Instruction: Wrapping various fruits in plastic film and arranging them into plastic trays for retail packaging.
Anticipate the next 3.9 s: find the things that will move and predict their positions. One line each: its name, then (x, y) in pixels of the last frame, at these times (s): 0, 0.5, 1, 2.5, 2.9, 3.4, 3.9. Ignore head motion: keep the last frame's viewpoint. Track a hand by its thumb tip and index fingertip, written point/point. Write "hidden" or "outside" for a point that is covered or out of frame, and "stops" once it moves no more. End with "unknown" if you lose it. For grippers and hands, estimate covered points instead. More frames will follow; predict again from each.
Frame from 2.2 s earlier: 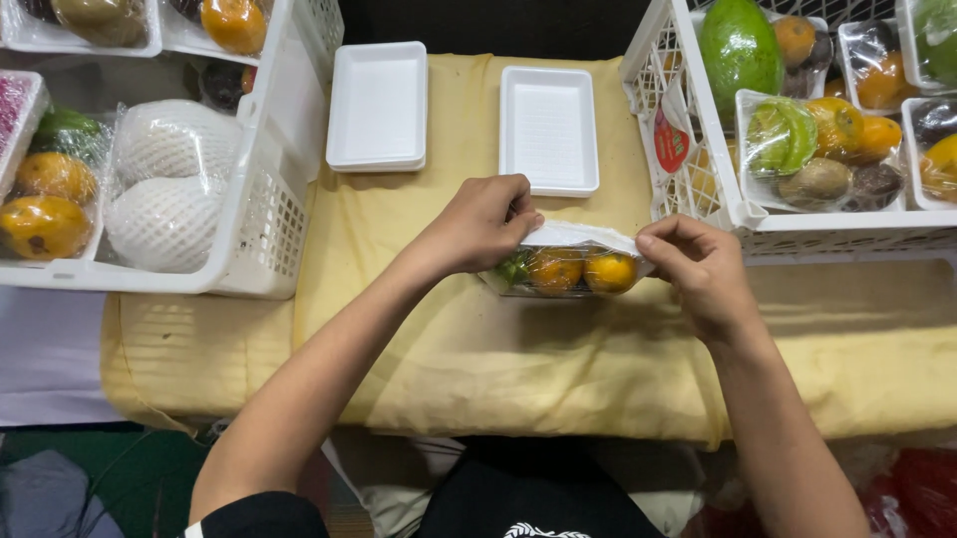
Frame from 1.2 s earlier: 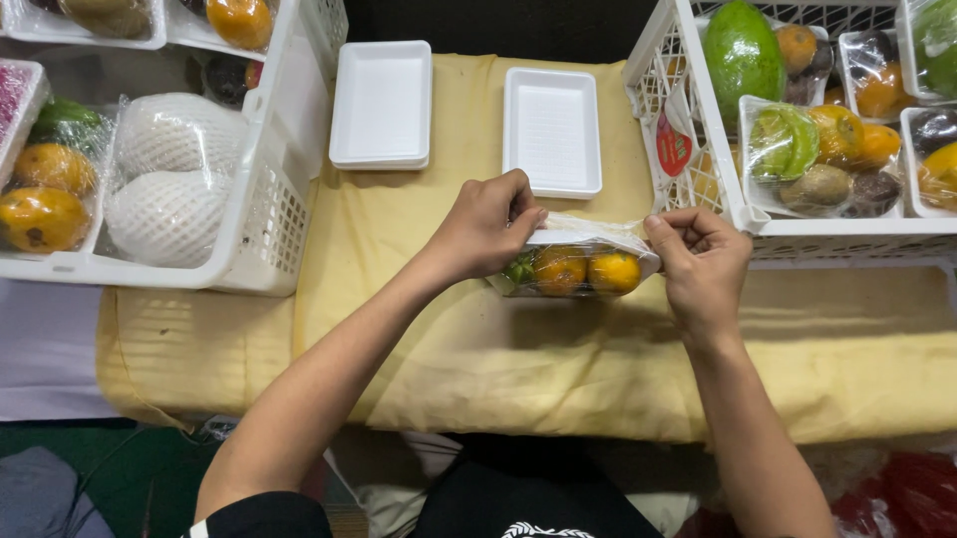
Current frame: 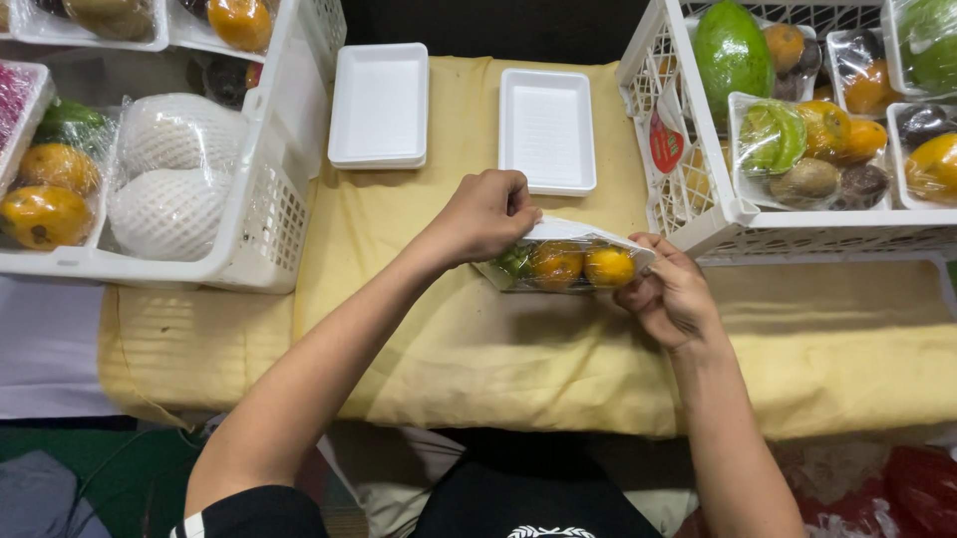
right hand: (641, 248)/(634, 246) (666, 254)/(661, 272) (676, 243)/(667, 259) (629, 262)/(626, 271) (623, 281)/(618, 258) (651, 281)/(660, 271) (631, 285)/(640, 290)

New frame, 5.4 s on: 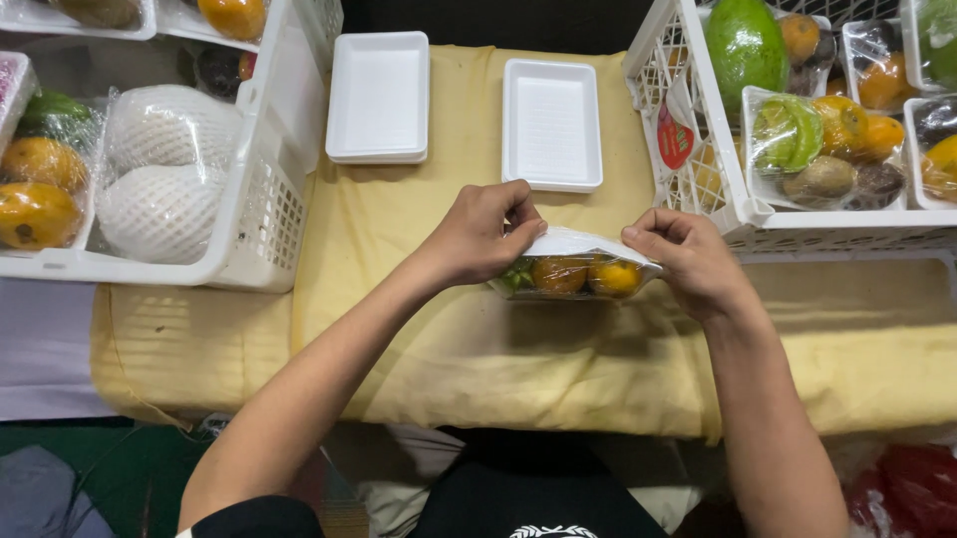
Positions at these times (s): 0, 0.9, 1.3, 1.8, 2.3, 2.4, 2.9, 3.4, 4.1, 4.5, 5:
left hand: (535, 224)/(527, 228) (534, 227)/(528, 232) (533, 229)/(527, 234) (535, 231)/(527, 233) (533, 228)/(527, 233) (534, 226)/(530, 234) (535, 217)/(529, 229) (520, 225)/(514, 227) (519, 229)/(525, 226) (516, 223)/(553, 221) (518, 225)/(557, 222)
right hand: (625, 233)/(625, 238) (666, 245)/(635, 256) (638, 274)/(635, 272) (617, 250)/(603, 254) (580, 238)/(558, 222) (563, 247)/(543, 233) (554, 229)/(557, 229) (560, 223)/(559, 217) (554, 226)/(555, 229) (557, 218)/(559, 228) (561, 221)/(553, 221)

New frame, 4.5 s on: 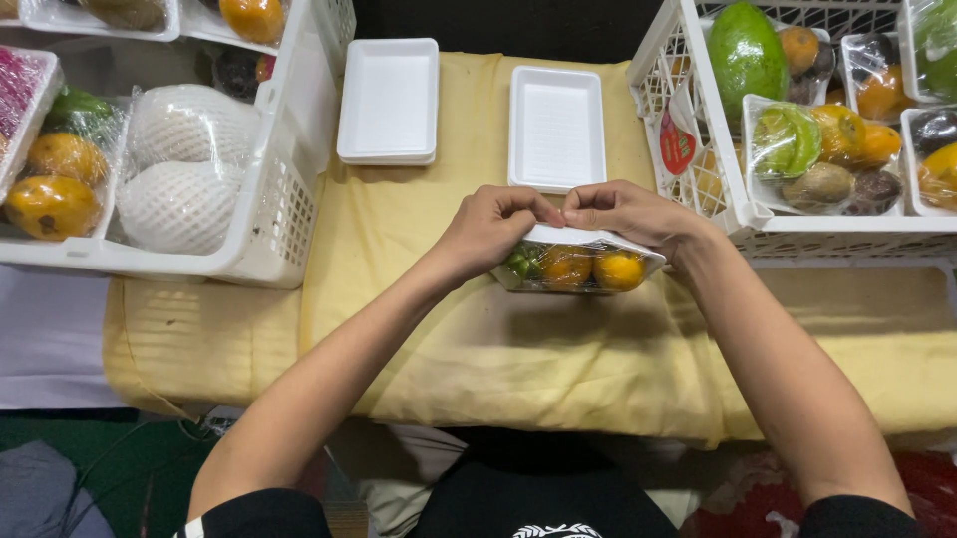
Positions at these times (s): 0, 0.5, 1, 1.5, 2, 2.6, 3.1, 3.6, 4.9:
plastic-wrapped white tray of starfruit, oranges and dark fruit: (576, 260) (577, 260) (575, 263) (573, 261) (575, 261) (573, 256) (572, 260) (574, 258) (563, 229)
left hand: (523, 220)/(559, 218) (525, 221)/(564, 219) (526, 219)/(577, 217) (529, 218)/(578, 221) (529, 219)/(578, 221) (530, 211)/(576, 213) (533, 212)/(576, 215) (534, 210)/(574, 218) (535, 221)/(530, 197)
right hand: (563, 216)/(564, 227) (567, 219)/(559, 220) (671, 240)/(639, 239) (645, 292)/(651, 277) (659, 270)/(665, 273) (635, 290)/(631, 281) (622, 285)/(633, 282) (662, 279)/(667, 246) (662, 214)/(629, 189)

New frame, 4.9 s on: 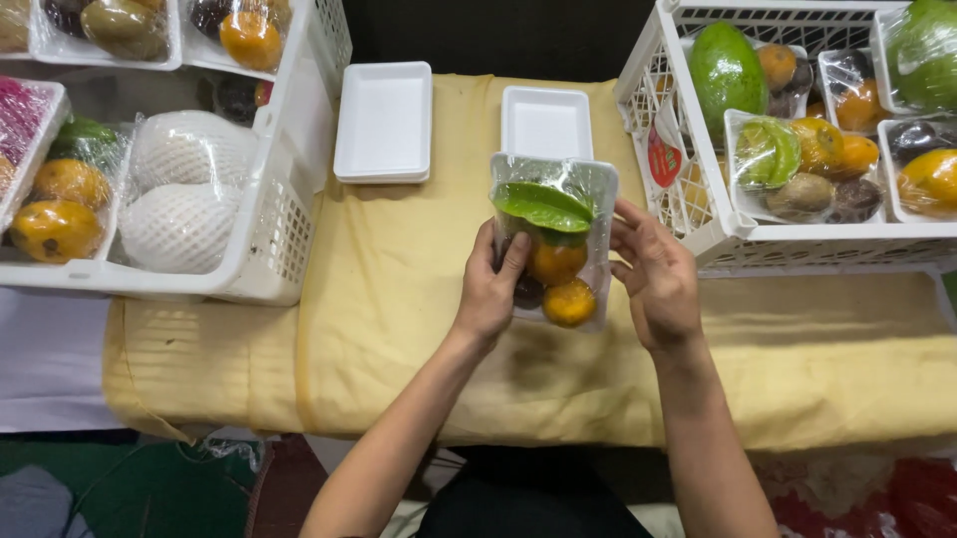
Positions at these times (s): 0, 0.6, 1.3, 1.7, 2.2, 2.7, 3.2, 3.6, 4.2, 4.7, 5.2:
plastic-wrapped white tray of starfruit, oranges and dark fruit: (553, 242) (551, 253) (551, 263) (554, 266) (564, 274) (562, 275) (578, 276) (545, 250) (538, 256) stops
left hand: (526, 235)/(521, 212) (523, 243)/(519, 223) (513, 238)/(527, 234) (527, 241)/(534, 240) (536, 240)/(542, 246) (530, 248)/(534, 244) (557, 263)/(532, 244) (556, 267)/(527, 207) (541, 286)/(522, 225) (542, 233)/(528, 240) (541, 206)/(538, 218)
right hand: (648, 226)/(616, 202) (610, 221)/(603, 215) (613, 214)/(605, 213) (617, 219)/(611, 217) (599, 218)/(585, 207) (637, 221)/(630, 219) (630, 218)/(607, 209) (646, 216)/(622, 183) (585, 257)/(585, 231) (586, 269)/(587, 240) (588, 265)/(581, 227)

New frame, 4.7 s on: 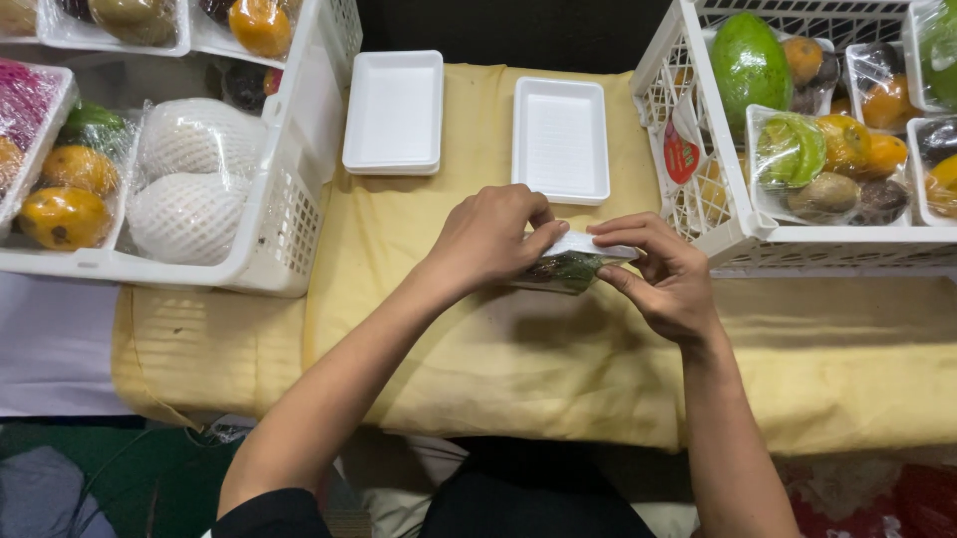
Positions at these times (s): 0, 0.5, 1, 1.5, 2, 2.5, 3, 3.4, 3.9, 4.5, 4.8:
plastic-wrapped white tray of starfruit, oranges and dark fruit: (550, 260) (549, 260) (542, 259) (541, 255) (540, 254) (537, 250) (537, 248) (529, 247) stops
left hand: (554, 229)/(539, 237) (554, 201)/(550, 214) (554, 193)/(553, 206) (542, 206)/(535, 216) (539, 204)/(534, 213) (542, 199)/(538, 209) (543, 196)/(539, 200) (544, 196)/(533, 211) (533, 201)/(528, 209) (449, 225)/(458, 220) (446, 212)/(451, 219)
right hand: (598, 267)/(600, 238) (600, 263)/(594, 224) (563, 222)/(562, 225) (561, 205)/(564, 210) (565, 203)/(568, 216) (566, 202)/(567, 190) (580, 197)/(575, 167) (547, 237)/(551, 201) (552, 223)/(556, 219) (548, 215)/(554, 211) (551, 222)/(552, 214)

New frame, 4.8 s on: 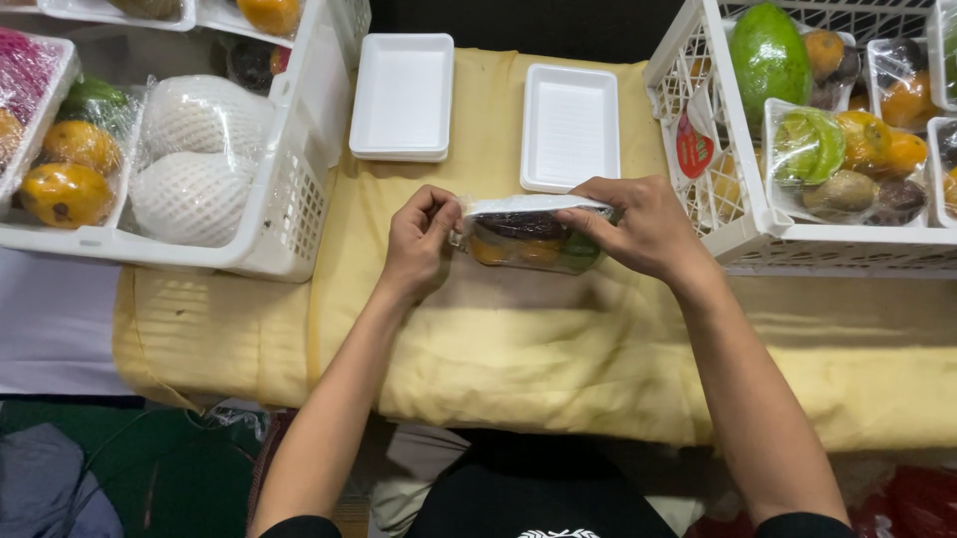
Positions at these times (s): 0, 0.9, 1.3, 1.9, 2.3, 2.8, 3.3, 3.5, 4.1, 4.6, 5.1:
plastic-wrapped white tray of starfruit, oranges and dark fruit: (537, 233) (538, 236) (540, 234) (542, 236) (538, 237) (538, 236) (539, 232) (539, 233) (555, 227) (592, 209) (627, 207)
left hand: (456, 200)/(461, 207) (492, 206)/(493, 207) (457, 212)/(484, 189) (460, 213)/(463, 209) (485, 204)/(489, 197) (481, 192)/(493, 210) (509, 258)/(478, 200) (518, 269)/(478, 197) (525, 228)/(512, 205) (546, 171)/(529, 202) (572, 156)/(564, 193)
right hand: (563, 213)/(564, 204) (568, 215)/(566, 204) (566, 211)/(566, 201) (568, 215)/(565, 203) (567, 222)/(565, 205) (569, 215)/(568, 203) (567, 214)/(567, 202) (566, 212)/(566, 200) (584, 208)/(588, 170) (656, 258)/(707, 179) (712, 242)/(774, 162)

